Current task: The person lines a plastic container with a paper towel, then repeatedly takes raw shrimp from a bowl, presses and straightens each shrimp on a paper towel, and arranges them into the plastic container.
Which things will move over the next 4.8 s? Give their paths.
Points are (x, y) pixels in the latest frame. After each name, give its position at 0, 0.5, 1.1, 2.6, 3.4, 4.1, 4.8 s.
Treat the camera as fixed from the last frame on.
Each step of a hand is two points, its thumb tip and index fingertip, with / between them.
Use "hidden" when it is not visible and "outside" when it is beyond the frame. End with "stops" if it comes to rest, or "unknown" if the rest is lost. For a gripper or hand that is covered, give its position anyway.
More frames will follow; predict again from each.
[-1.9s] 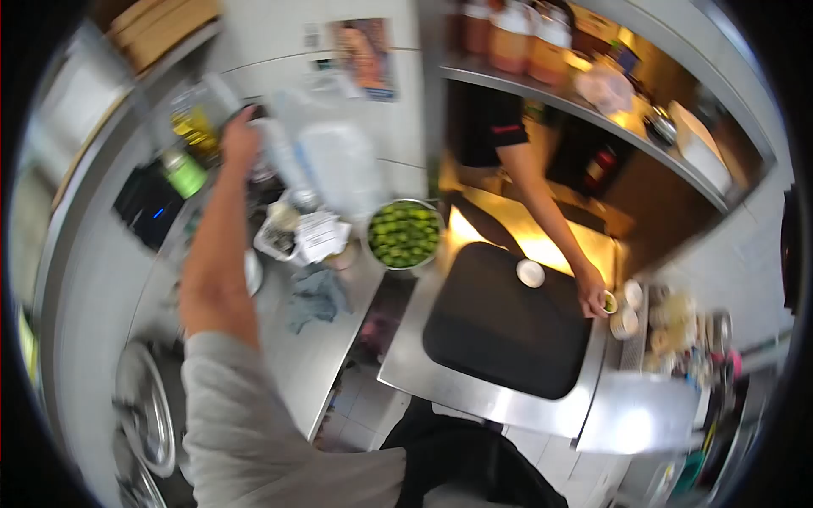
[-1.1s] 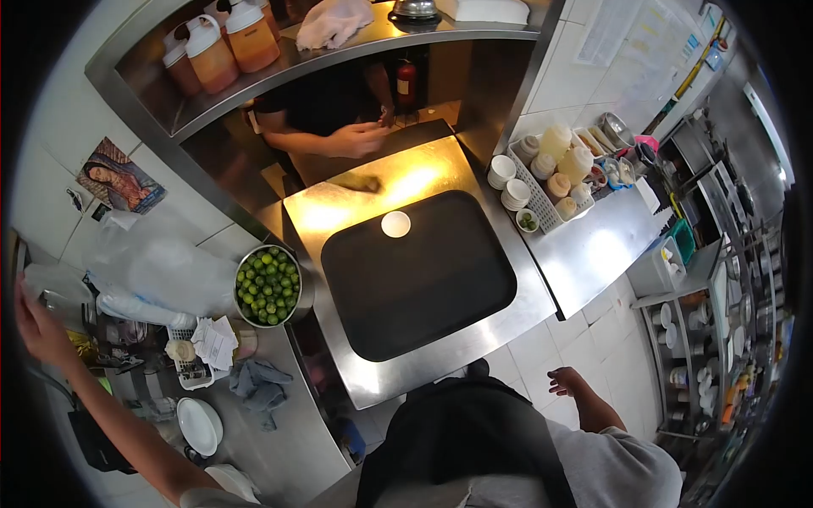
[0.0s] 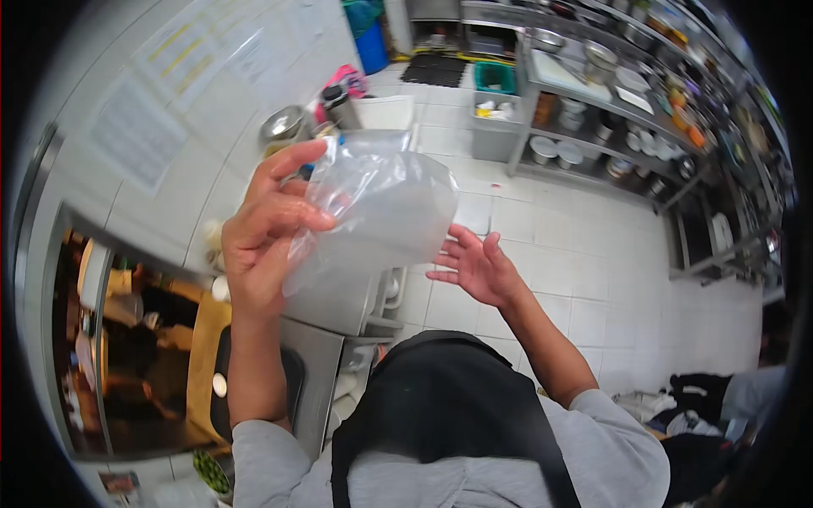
clear plastic bag: (379, 213) (469, 127) (553, 108) (665, 110) (648, 72) (645, 86) (647, 80)
left hand: (302, 247)/(324, 222) (406, 124)/(403, 90) (514, 78)/(514, 68) (647, 98)/(652, 92) (640, 74)/(635, 62) (633, 85)/(631, 75) (637, 78)/(632, 70)
right hand: (486, 233)/(436, 228) (522, 159)/(527, 148) (592, 127)/(585, 128) (683, 128)/(686, 124) (661, 84)/(657, 77) (658, 95)/(656, 89) (660, 89)/(657, 81)

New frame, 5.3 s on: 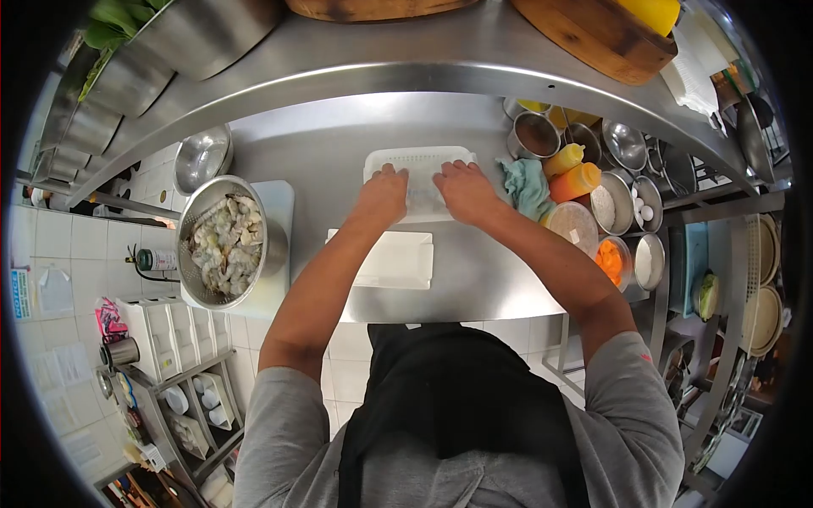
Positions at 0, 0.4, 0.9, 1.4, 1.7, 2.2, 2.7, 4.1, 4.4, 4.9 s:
clear plastic bag: (423, 190) (416, 189) (404, 197) (403, 201) (401, 201) (395, 199) (407, 202) stops
left hand: (388, 199)/(402, 174) (394, 198)/(396, 179) (392, 208)/(393, 186) (393, 212)/(390, 188) (386, 208)/(385, 190) (354, 208)/(366, 187) (359, 208)/(346, 180) (373, 296)/(351, 262) (234, 306)/(236, 297) (193, 294)/(161, 286)
right hand: (450, 192)/(445, 186) (438, 188)/(433, 183) (426, 202)/(419, 191) (422, 199)/(420, 196) (424, 198)/(424, 196) (425, 201)/(427, 201) (457, 199)/(466, 180) (460, 246)/(467, 213) (463, 248)/(483, 217) (470, 227)/(481, 223)

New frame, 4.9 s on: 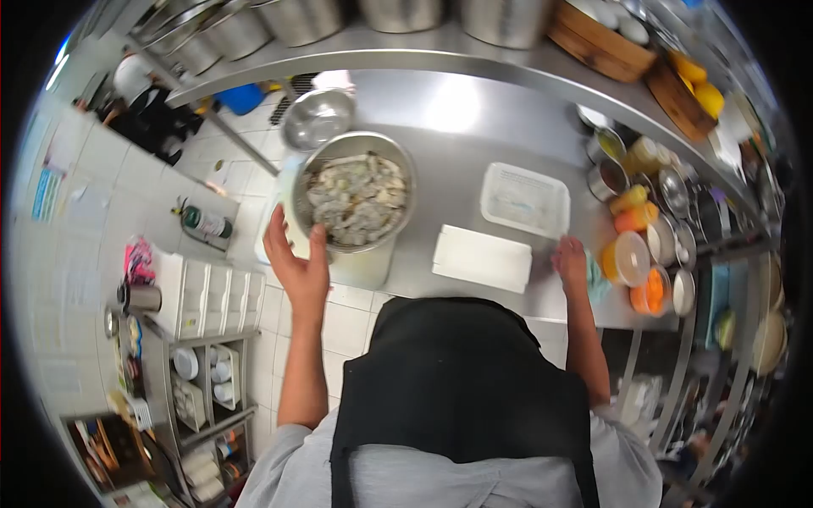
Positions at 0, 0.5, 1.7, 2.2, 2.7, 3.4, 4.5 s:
raw peeled shrimp: hidden (372, 188) (506, 264) (491, 262) (496, 259) (484, 255) (481, 256)
left hand: (325, 227)/(284, 209) (383, 191)/(375, 183) (492, 266)/(496, 261) (482, 270)/(486, 254) (492, 269)/(492, 266) (477, 261)/(479, 255) (475, 260)/(477, 257)
right hand: (560, 238)/(564, 238) (561, 241)/(557, 250) (505, 271)/(503, 259) (504, 273)/(504, 258) (505, 274)/(502, 271) (488, 267)/(489, 258) (484, 262)/(485, 262)

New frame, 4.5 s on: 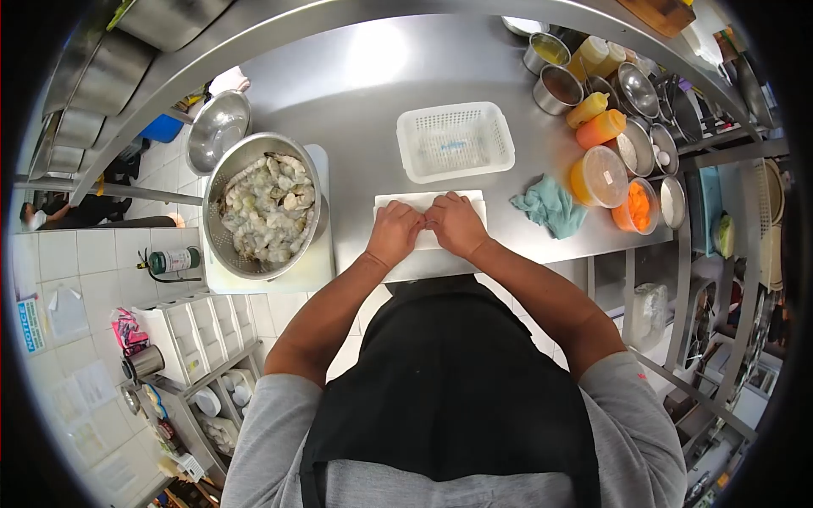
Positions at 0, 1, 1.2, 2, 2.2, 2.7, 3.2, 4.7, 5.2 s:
raw peeled shrimp: (424, 220) (437, 218) (436, 218) (436, 219) (436, 217) (447, 218) (450, 219) (419, 223) (408, 221)
left hand: (419, 225)/(420, 222) (432, 224)/(433, 219) (432, 224)/(433, 221) (435, 222)/(436, 221) (434, 222)/(434, 222) (448, 224)/(449, 216) (449, 221)/(450, 215) (408, 227)/(409, 222) (403, 225)/(403, 223)
right hand: (430, 226)/(431, 224) (441, 226)/(443, 222) (441, 223)/(445, 224) (446, 223)/(448, 222) (447, 223)/(448, 222) (458, 222)/(457, 218) (461, 225)/(458, 216) (426, 230)/(424, 221) (417, 228)/(416, 227)

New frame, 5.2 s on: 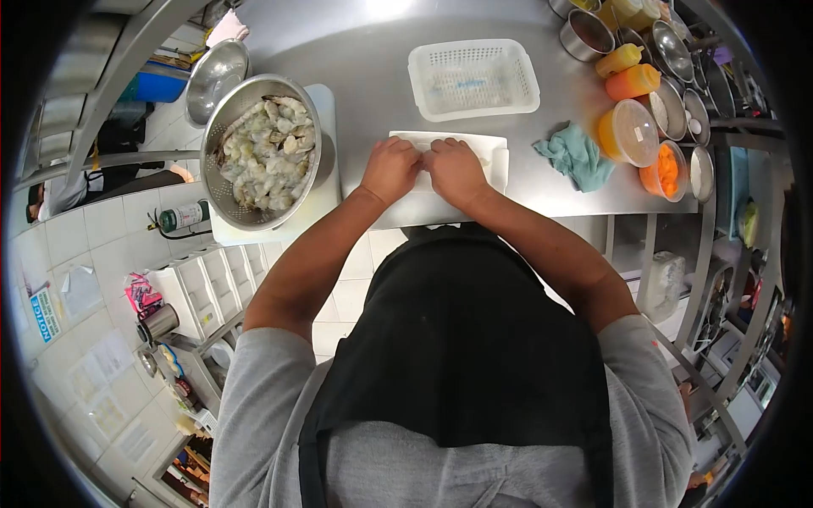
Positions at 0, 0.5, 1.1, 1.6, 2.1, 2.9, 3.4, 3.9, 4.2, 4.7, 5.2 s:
raw peeled shrimp: (422, 160) (436, 161) (453, 163) (431, 165) (429, 165) (454, 139) (472, 99) (477, 105) stops
left hand: (416, 164)/(417, 163) (414, 166)/(411, 160) (438, 167)/(438, 159) (410, 172)/(412, 163) (407, 171)/(408, 164) (418, 145)/(419, 141) (436, 99)/(440, 102) (459, 122)/(468, 95) (459, 130)/(473, 105) (460, 124)/(469, 93) (447, 115)/(456, 113)
right hand: (432, 168)/(431, 167) (434, 170)/(433, 165) (475, 170)/(471, 160) (453, 167)/(455, 160) (452, 164)/(454, 164) (494, 141)/(490, 137) (506, 90)/(505, 93) (503, 89)/(490, 90) (506, 103)/(493, 107) (489, 114)/(480, 94) (487, 124)/(472, 105)

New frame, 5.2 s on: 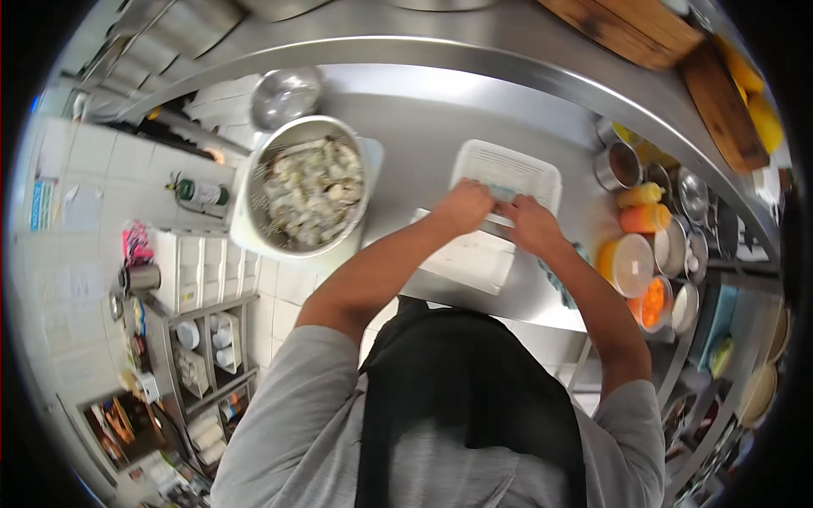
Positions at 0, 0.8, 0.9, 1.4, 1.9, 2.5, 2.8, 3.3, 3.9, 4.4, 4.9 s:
raw peeled shrimp: hidden hidden hidden (452, 240) (463, 253) (468, 256) (470, 255) (455, 253) (468, 255) (464, 256) (452, 252)
left hand: (476, 210)/(483, 210) (341, 201)/(346, 190) (338, 202)/(341, 192) (438, 243)/(437, 235) (457, 260)/(463, 245) (464, 258)/(466, 256) (463, 259)/(466, 256) (447, 255)/(450, 252) (459, 258)/(462, 253) (456, 255)/(459, 251) (430, 242)/(430, 241)
right hand: (506, 229)/(499, 208) (461, 230)/(461, 197) (453, 237)/(452, 203) (448, 256)/(452, 233) (471, 264)/(473, 250) (476, 264)/(476, 263) (479, 266)/(477, 260) (457, 261)/(459, 258) (468, 263)/(472, 250) stops

